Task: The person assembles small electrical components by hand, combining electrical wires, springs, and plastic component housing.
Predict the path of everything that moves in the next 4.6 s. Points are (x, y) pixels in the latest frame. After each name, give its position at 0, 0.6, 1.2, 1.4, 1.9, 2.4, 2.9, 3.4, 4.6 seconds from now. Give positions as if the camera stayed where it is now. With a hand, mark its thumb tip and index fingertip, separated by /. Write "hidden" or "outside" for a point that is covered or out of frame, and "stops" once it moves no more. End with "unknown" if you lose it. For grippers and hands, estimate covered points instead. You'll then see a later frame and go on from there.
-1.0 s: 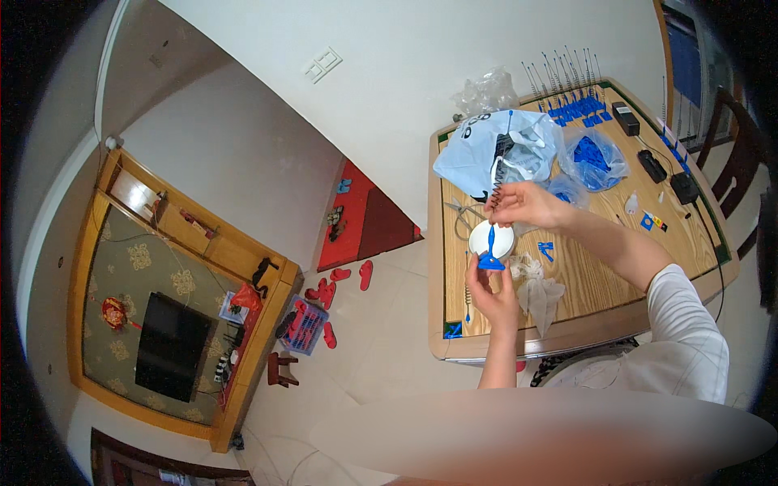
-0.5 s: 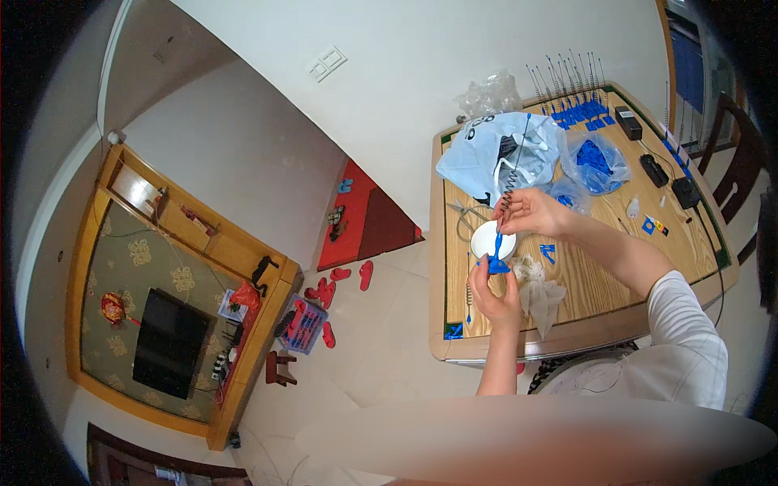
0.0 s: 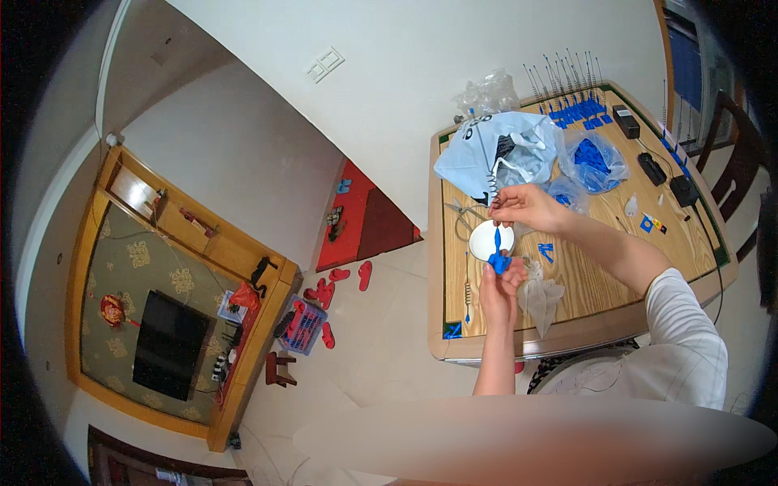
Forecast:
black spring antenna with blue base: (494, 204) (500, 170) (574, 100) (595, 83) (637, 81) (667, 80) (677, 75) (669, 70) (577, 94)
left hand: (485, 265)/(504, 252) (490, 236)/(514, 228) (561, 302)/(560, 299) (560, 306)/(559, 304) (554, 305)/(557, 298) (551, 307)/(553, 301) (553, 305)/(553, 300) (555, 304)/(554, 302) (580, 173)/(609, 172)
right hand: (496, 216)/(494, 215) (494, 181)/(498, 182) (572, 119)/(586, 119) (593, 108)/(608, 109) (634, 92)/(644, 98) (666, 89)/(667, 92) (676, 83)/(679, 90) (665, 79)/(679, 85) (594, 135)/(587, 133)

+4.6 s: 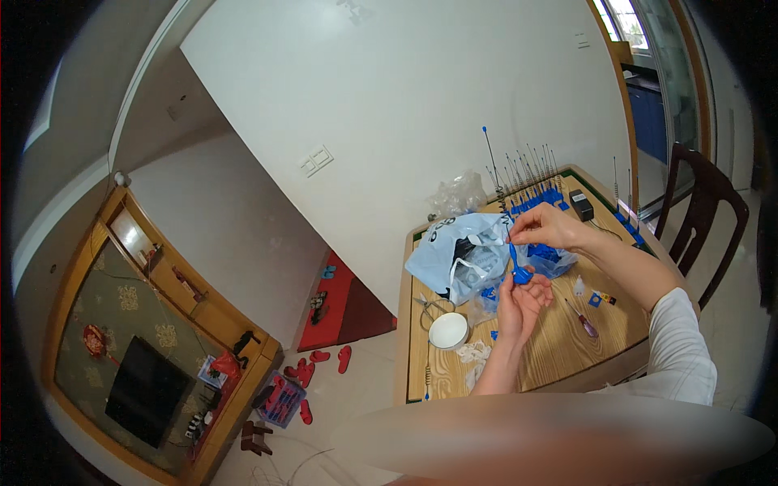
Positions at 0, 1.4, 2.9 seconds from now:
black spring antenna with blue base: (504, 209) (496, 239) (494, 248)
left hand: (507, 274)/(534, 270) (513, 291)/(522, 284) (516, 296)/(520, 290)
right hand: (516, 243)/(513, 241) (493, 244)/(504, 245) (492, 249)/(500, 245)

